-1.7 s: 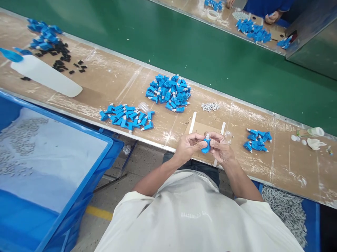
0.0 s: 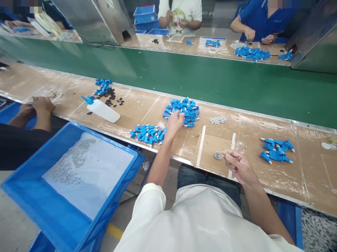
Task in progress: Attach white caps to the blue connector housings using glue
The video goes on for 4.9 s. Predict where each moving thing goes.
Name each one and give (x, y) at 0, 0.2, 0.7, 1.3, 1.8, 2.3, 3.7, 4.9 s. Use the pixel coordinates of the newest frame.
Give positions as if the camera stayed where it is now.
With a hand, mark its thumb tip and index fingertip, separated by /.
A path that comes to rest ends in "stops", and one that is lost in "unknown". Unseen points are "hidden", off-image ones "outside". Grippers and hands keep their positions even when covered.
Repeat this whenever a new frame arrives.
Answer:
blue connector housing: (269, 141) (269, 141) (269, 141) (272, 145) (266, 141) (211, 155) (199, 151) (212, 157)
left hand: (183, 113)/(183, 111) (182, 123)/(182, 121) (184, 106)/(185, 107) (195, 149)/(194, 148) (201, 151)/(200, 150) (209, 155)/(208, 153) (198, 150)/(199, 148) (213, 154)/(213, 157)
right hand: (226, 155)/(221, 154) (234, 158)/(230, 159) (238, 170)/(242, 171) (275, 147)/(274, 145) (257, 143)/(258, 137) (228, 162)/(228, 148) (220, 152)/(217, 155) (227, 153)/(224, 153)

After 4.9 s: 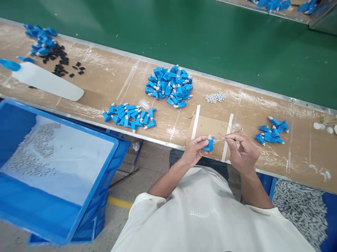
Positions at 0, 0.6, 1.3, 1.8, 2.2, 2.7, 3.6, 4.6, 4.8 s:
blue connector housing: (209, 144) (209, 144) (209, 144) (207, 145) (200, 142) (191, 134) (191, 133) (213, 143) (212, 144)
small white cap: hidden hidden hidden hidden hidden hidden (223, 106) (222, 139) (221, 140)
left hand: (210, 140)/(209, 141) (210, 141)/(208, 141) (209, 141)/(209, 141) (208, 141)/(209, 141) (200, 137)/(202, 137) (192, 129)/(191, 129) (193, 128)/(191, 129) (212, 140)/(208, 136) (212, 138)/(209, 139)
right hand: (227, 140)/(223, 139) (223, 140)/(220, 139) (222, 140)/(218, 141) (225, 140)/(222, 140) (221, 135)/(217, 135) (220, 109)/(218, 108) (223, 107)/(222, 108) (224, 140)/(222, 138) (222, 141)/(221, 140)

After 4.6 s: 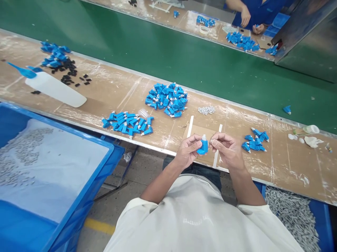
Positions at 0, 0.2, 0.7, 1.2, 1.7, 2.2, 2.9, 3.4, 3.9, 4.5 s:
small white cap: (211, 142) (210, 142) (206, 144) (206, 144) (207, 145) (219, 140) (209, 149) (205, 147) (204, 147) (203, 145)
left hand: (202, 143)/(200, 141) (203, 141)/(201, 144) (203, 143)/(202, 146) (203, 142)/(201, 145) (202, 142)/(200, 146) (204, 145)/(203, 145) (205, 147)/(203, 147) (203, 146)/(197, 149) (203, 145)/(203, 148) (203, 144)/(202, 146)
right hand: (212, 142)/(211, 142) (211, 143)/(210, 143) (208, 144)/(206, 146) (209, 145)/(204, 146) (209, 144)/(206, 145) (219, 141)/(218, 140) (210, 148)/(207, 149) (208, 147)/(204, 149) stops

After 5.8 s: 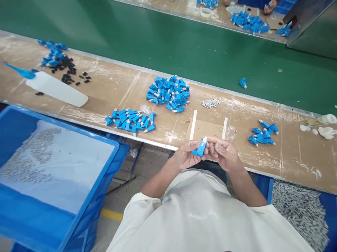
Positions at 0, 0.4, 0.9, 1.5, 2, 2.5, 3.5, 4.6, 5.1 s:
blue connector housing: (200, 148) (201, 151) (203, 151) (214, 149) (217, 144) hidden hidden hidden hidden
blue connector housing: (243, 83) (243, 83) (243, 83) (243, 83) (243, 83) (243, 83) (216, 66) (215, 121) (210, 130)
left hand: (202, 145)/(206, 147) (203, 147)/(205, 149) (205, 147)/(205, 149) (215, 145)/(213, 147) (223, 139)/(214, 145) (163, 79)/(164, 82) (187, 116)/(188, 117) (211, 128)/(207, 120) (206, 135)/(205, 131)
right hand: (215, 145)/(201, 140) (211, 148)/(201, 142) (206, 149)/(200, 145) (224, 149)/(212, 144) (225, 141)/(217, 140) (228, 137)/(219, 137) (211, 61)/(211, 71) (214, 126)/(210, 122) (219, 131)/(217, 123)

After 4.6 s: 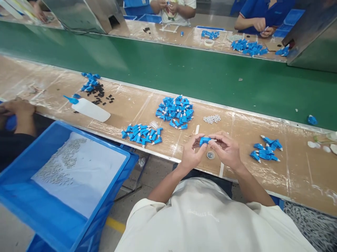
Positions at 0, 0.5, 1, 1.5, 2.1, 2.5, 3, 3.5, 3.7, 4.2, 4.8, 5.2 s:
blue connector housing: (205, 141) (203, 147) (194, 145) (192, 144) (194, 145) (197, 148) (206, 153) (206, 153) (205, 153) (204, 152) (202, 153) (200, 154)
thin glue stick: hidden hidden hidden (212, 154) (212, 155) (216, 153) (219, 156) (217, 155) (216, 155) (214, 155) (213, 155) (217, 153)
left hand: (207, 144)/(205, 136) (204, 150)/(204, 146) (193, 144)/(195, 145) (191, 144)/(194, 144) (192, 145)/(196, 143) (198, 147)/(201, 147) (207, 153)/(210, 159) (208, 153)/(211, 160) (208, 153)/(210, 160) (207, 153)/(210, 159) (206, 153)/(210, 160) (203, 154)/(206, 157)
right hand: (209, 142)/(206, 138) (216, 146)/(215, 138) (206, 151)/(205, 152) (212, 154)/(209, 154) (211, 155)/(208, 155) (221, 151)/(218, 152) (227, 157)/(224, 155) (224, 156)/(222, 156) (223, 157)/(221, 155) (219, 158)/(216, 154) (217, 159)/(213, 156) (224, 154)/(221, 152)

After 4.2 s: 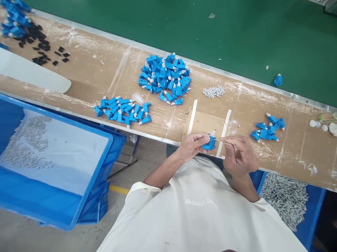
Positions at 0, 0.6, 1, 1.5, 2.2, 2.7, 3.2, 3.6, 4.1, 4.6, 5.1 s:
blue connector housing: (210, 143) (209, 143) (203, 141) (192, 134) (194, 136) (194, 134) (196, 133) (199, 130) (194, 128) (205, 138) (204, 145)
blue connector housing: (278, 80) (278, 80) (278, 80) (278, 80) (253, 89) (251, 100) stops
thin glue stick: (219, 140) (217, 141) (221, 137) (223, 124) (223, 121) (223, 119) hidden hidden hidden hidden hidden
left hand: (210, 138)/(212, 143) (209, 139)/(211, 143) (204, 136)/(207, 139) (192, 131)/(194, 133) (196, 131)/(196, 132) (196, 131)/(196, 131) (196, 130)/(196, 130) (197, 126)/(201, 128) (194, 124)/(195, 127) (204, 134)/(206, 132) (209, 138)/(204, 143)
right hand: (225, 144)/(222, 140) (221, 145)/(218, 142) (231, 139)/(227, 136) (228, 126)/(227, 118) (246, 89)/(247, 89) (225, 122)/(224, 120) (222, 98)/(219, 99) (218, 91)/(225, 97) (219, 99)/(223, 105) (216, 138)/(215, 138) (216, 143)/(216, 144)

